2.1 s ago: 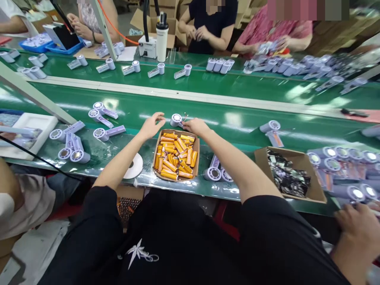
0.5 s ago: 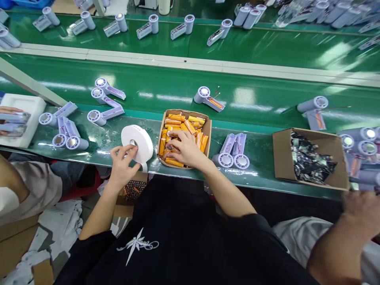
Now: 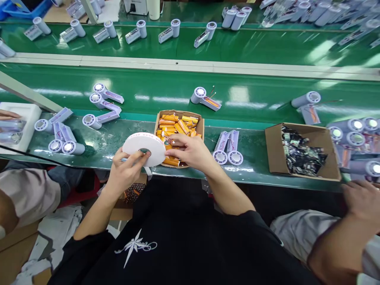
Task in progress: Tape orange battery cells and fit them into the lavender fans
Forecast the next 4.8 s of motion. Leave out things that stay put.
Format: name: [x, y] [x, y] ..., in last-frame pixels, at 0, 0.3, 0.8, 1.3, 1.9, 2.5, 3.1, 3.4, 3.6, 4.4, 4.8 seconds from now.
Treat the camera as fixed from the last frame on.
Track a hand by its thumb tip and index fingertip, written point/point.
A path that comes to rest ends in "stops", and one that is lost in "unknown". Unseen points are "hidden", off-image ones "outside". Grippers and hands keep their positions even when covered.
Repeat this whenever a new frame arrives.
white tape roll: [144, 149] [150, 146] [151, 144] [123, 149] [121, 146] [121, 146] [121, 146] [121, 146] [121, 146] [123, 135] [142, 137]
lavender handheld fan: [107, 93] [107, 93] [107, 93] [107, 93] [125, 91] [162, 91] [183, 93] [187, 94] [187, 94] [225, 89] [225, 89]
orange battery cell: [169, 143] [179, 144] [187, 134] [232, 133] [247, 162] [265, 160] [202, 79] [194, 89] [199, 90] [237, 91] [237, 91]
orange battery cell: hidden hidden hidden hidden hidden hidden hidden hidden hidden [167, 117] [185, 127]
left hand: [137, 162]/[150, 153] [143, 162]/[156, 151] [157, 161]/[158, 146] [125, 147]/[125, 140] [123, 108]/[122, 103] [148, 100]/[151, 101] [178, 89]/[178, 90] [183, 90]/[182, 91] [184, 91]/[185, 90] [130, 153]/[126, 140] [150, 157]/[146, 142]
right hand: [164, 153]/[167, 142] [171, 142]/[173, 132] [183, 135]/[189, 125] [225, 134]/[242, 123] [238, 163]/[249, 157] [242, 161]/[254, 152] [185, 97]/[185, 89] [183, 103]/[181, 99] [181, 103]/[182, 101] [166, 123]/[170, 118] [178, 133]/[177, 121]

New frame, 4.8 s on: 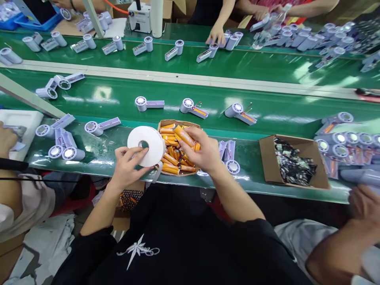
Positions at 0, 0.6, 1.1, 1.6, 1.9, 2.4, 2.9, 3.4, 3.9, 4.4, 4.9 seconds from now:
white tape roll: [145, 146] [161, 147] [160, 148] [164, 151] [129, 155] [133, 157] stops
lavender handheld fan: [148, 104] [148, 104] [148, 104] [148, 104] [148, 104] [171, 107] [173, 107] [177, 108] [182, 103] [188, 103] [192, 103]
orange battery cell: [185, 137] [183, 149] [183, 149] [199, 148] [280, 135] [265, 153] [204, 125] [199, 116] [194, 112] [190, 110] [188, 108]
left hand: [150, 164]/[147, 149] [151, 163]/[164, 151] [149, 160]/[162, 154] [172, 169]/[167, 156] [132, 166]/[130, 155] [163, 112]/[166, 109] [164, 112]/[169, 110] [170, 112]/[171, 111] [179, 100]/[176, 101] [181, 97]/[178, 99] [184, 96]/[181, 99]
right hand: [179, 142]/[178, 131] [181, 156]/[179, 140] [179, 178]/[174, 154] [200, 145]/[201, 135] [277, 138]/[299, 126] [252, 152]/[271, 140] [200, 130]/[205, 113] [196, 116]/[196, 105] [179, 109]/[176, 103] [177, 111]/[180, 110] [187, 99]/[186, 100]

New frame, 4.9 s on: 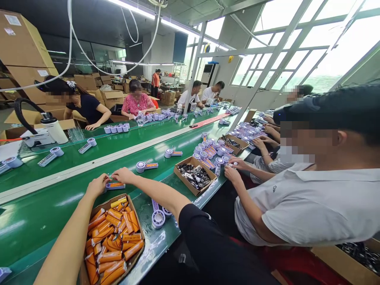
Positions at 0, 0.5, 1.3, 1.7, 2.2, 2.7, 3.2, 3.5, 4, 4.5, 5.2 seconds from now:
lavender handheld fan: [112, 185] [116, 183] [123, 183] [124, 179] [125, 177] [131, 176] [136, 173] [139, 171] [155, 165] outside outside
orange battery cell: [116, 185] [119, 182] [129, 182] [129, 179] [131, 178] [133, 178] [137, 176] [138, 176] hidden hidden outside
left hand: [108, 178]/[108, 180] [112, 177]/[112, 178] [121, 177]/[121, 177] [122, 175]/[122, 176] [122, 173]/[122, 174] [126, 171]/[126, 172] [129, 169]/[128, 172] [132, 169]/[131, 172] unknown
right hand: [111, 180]/[111, 180] [114, 186]/[118, 184] [131, 185]/[129, 182] [127, 186]/[125, 181] [123, 176]/[124, 178] [130, 175]/[128, 177] [132, 177]/[131, 177] [135, 173]/[136, 172] [137, 166]/[131, 168] outside outside

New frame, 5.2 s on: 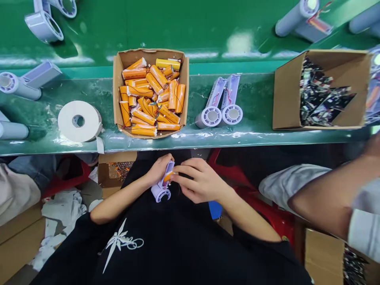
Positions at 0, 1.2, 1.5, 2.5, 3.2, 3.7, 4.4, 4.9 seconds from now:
white tape roll: [79, 121] [79, 121] [79, 121] [79, 121] [79, 121] [79, 121] [98, 129] [62, 105]
lavender handheld fan: [163, 182] [175, 190] [176, 182] [160, 190] [175, 183] [165, 97] outside outside
orange battery cell: [168, 177] [325, 197] [208, 176] [176, 189] [180, 185] [183, 96] outside outside
left hand: [174, 154]/[172, 165] [175, 196]/[172, 190] [175, 179]/[174, 182] [166, 179]/[162, 183] [169, 169]/[169, 171] [110, 133]/[96, 114] [96, 140]/[92, 135] [88, 130]/[72, 110]
right hand: [179, 181]/[168, 179] [311, 204]/[287, 176] [218, 178]/[194, 159] [174, 194]/[172, 181] [184, 193]/[172, 170] [189, 101]/[177, 90] [132, 172]/[130, 146] [149, 77]/[161, 77]

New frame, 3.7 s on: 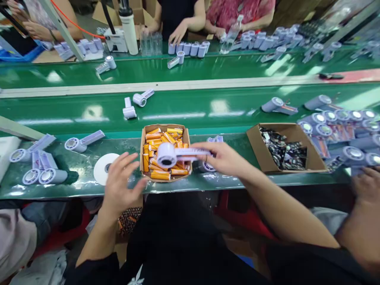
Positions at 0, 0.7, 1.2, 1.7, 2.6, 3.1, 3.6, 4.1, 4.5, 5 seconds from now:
white tape roll: [107, 168] [134, 175] [116, 159] [136, 164] [149, 166] [114, 169] [112, 162] stops
lavender handheld fan: [180, 154] [222, 103] stops
lavender handheld fan: [142, 97] [142, 97] [142, 97] [142, 97] [142, 97] [142, 97] [171, 90] [183, 109] stops
orange battery cell: [191, 154] [227, 108] stops
orange battery cell: hidden hidden [171, 135] [171, 155] [184, 153] [247, 144] [236, 167] [237, 134] [191, 108] [196, 108]
left hand: [143, 178]/[140, 166] [127, 183]/[130, 179] [122, 175]/[119, 161] [130, 177]/[142, 166] [155, 177]/[159, 164] [120, 183]/[116, 170] [175, 103]/[170, 96] [177, 116]/[177, 115] [184, 108]/[183, 109] [188, 107]/[188, 108]
right hand: [196, 157]/[187, 150] [159, 211]/[153, 188] [167, 140]/[174, 139] [162, 167]/[163, 152] [173, 162]/[174, 146] [251, 146]/[261, 128] [238, 168]/[239, 153] [239, 134]/[242, 124] [189, 111]/[188, 104] [185, 117]/[185, 115]

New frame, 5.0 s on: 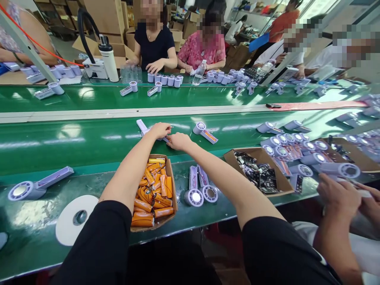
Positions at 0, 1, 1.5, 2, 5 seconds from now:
white tape roll: [77, 219] hidden hidden [109, 207] [80, 207]
lavender handheld fan: [166, 137] [183, 137] stops
orange battery cell: [177, 135] [190, 138] stops
right hand: [167, 143]/[167, 140] outside [136, 222]/[143, 213] [148, 214]/[148, 194] unknown

